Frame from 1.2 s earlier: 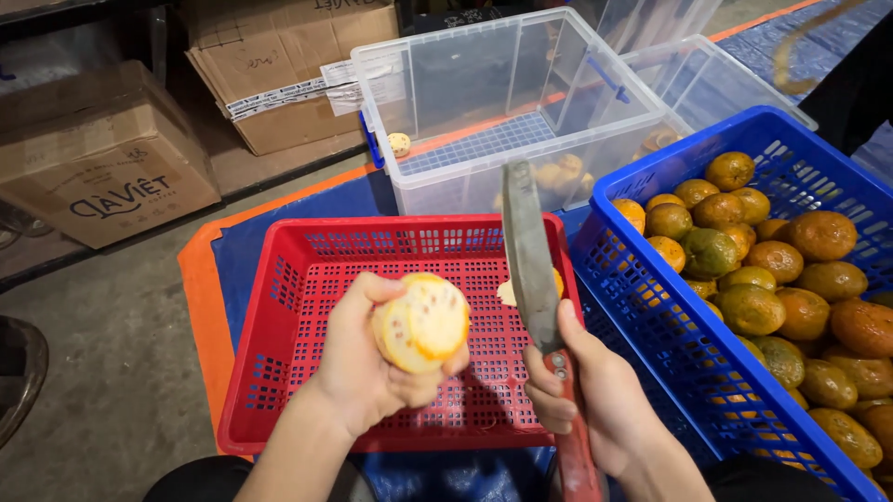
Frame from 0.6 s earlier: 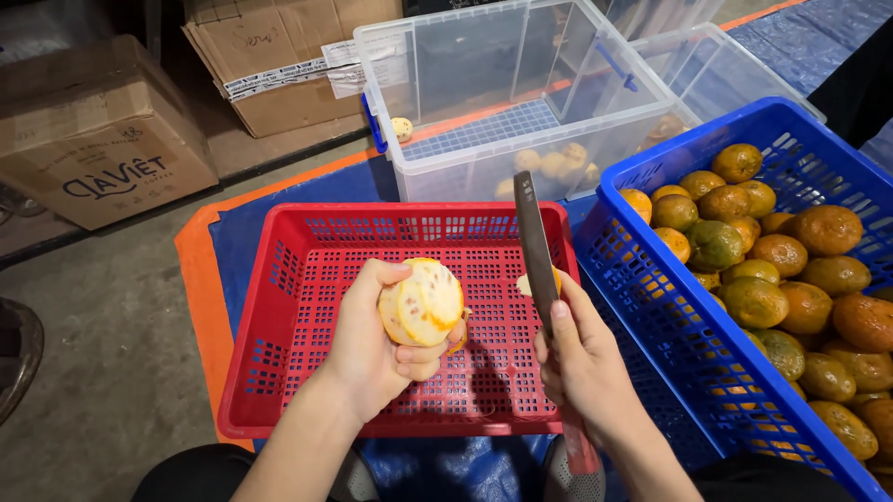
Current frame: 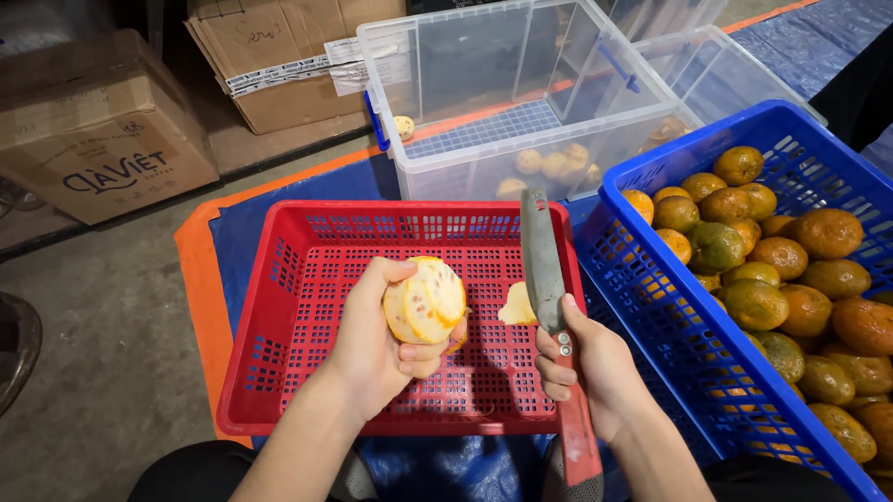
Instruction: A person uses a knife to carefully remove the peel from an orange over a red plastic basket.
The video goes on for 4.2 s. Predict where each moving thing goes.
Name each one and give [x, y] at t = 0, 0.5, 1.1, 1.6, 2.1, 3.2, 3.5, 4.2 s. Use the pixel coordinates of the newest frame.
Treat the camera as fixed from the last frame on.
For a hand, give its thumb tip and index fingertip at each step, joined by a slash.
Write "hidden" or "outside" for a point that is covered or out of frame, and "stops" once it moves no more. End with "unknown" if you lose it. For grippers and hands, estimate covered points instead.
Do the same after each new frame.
partly peeled orange: [424, 300] [439, 270] [464, 269] [474, 282] [483, 300] [469, 335] [466, 374] [437, 269]
knife with red handle: [554, 325] [545, 293] [512, 315] [514, 310] [517, 309] [512, 344] [513, 344] [557, 310]
small round slice of orange peel: [519, 305] [537, 330] stops
left hand: [416, 265]/[450, 303] [434, 269]/[439, 249] [473, 305]/[441, 233] [481, 317]/[455, 242] [471, 318]/[470, 255] [409, 304]/[498, 323] [420, 317]/[505, 360] [404, 245]/[445, 246]
right hand: [563, 292]/[555, 352] [562, 316]/[559, 269] [528, 353]/[551, 276] [531, 350]/[553, 273] [534, 355]/[555, 273] [543, 387]/[547, 293] [544, 383]/[539, 295] [570, 319]/[551, 277]

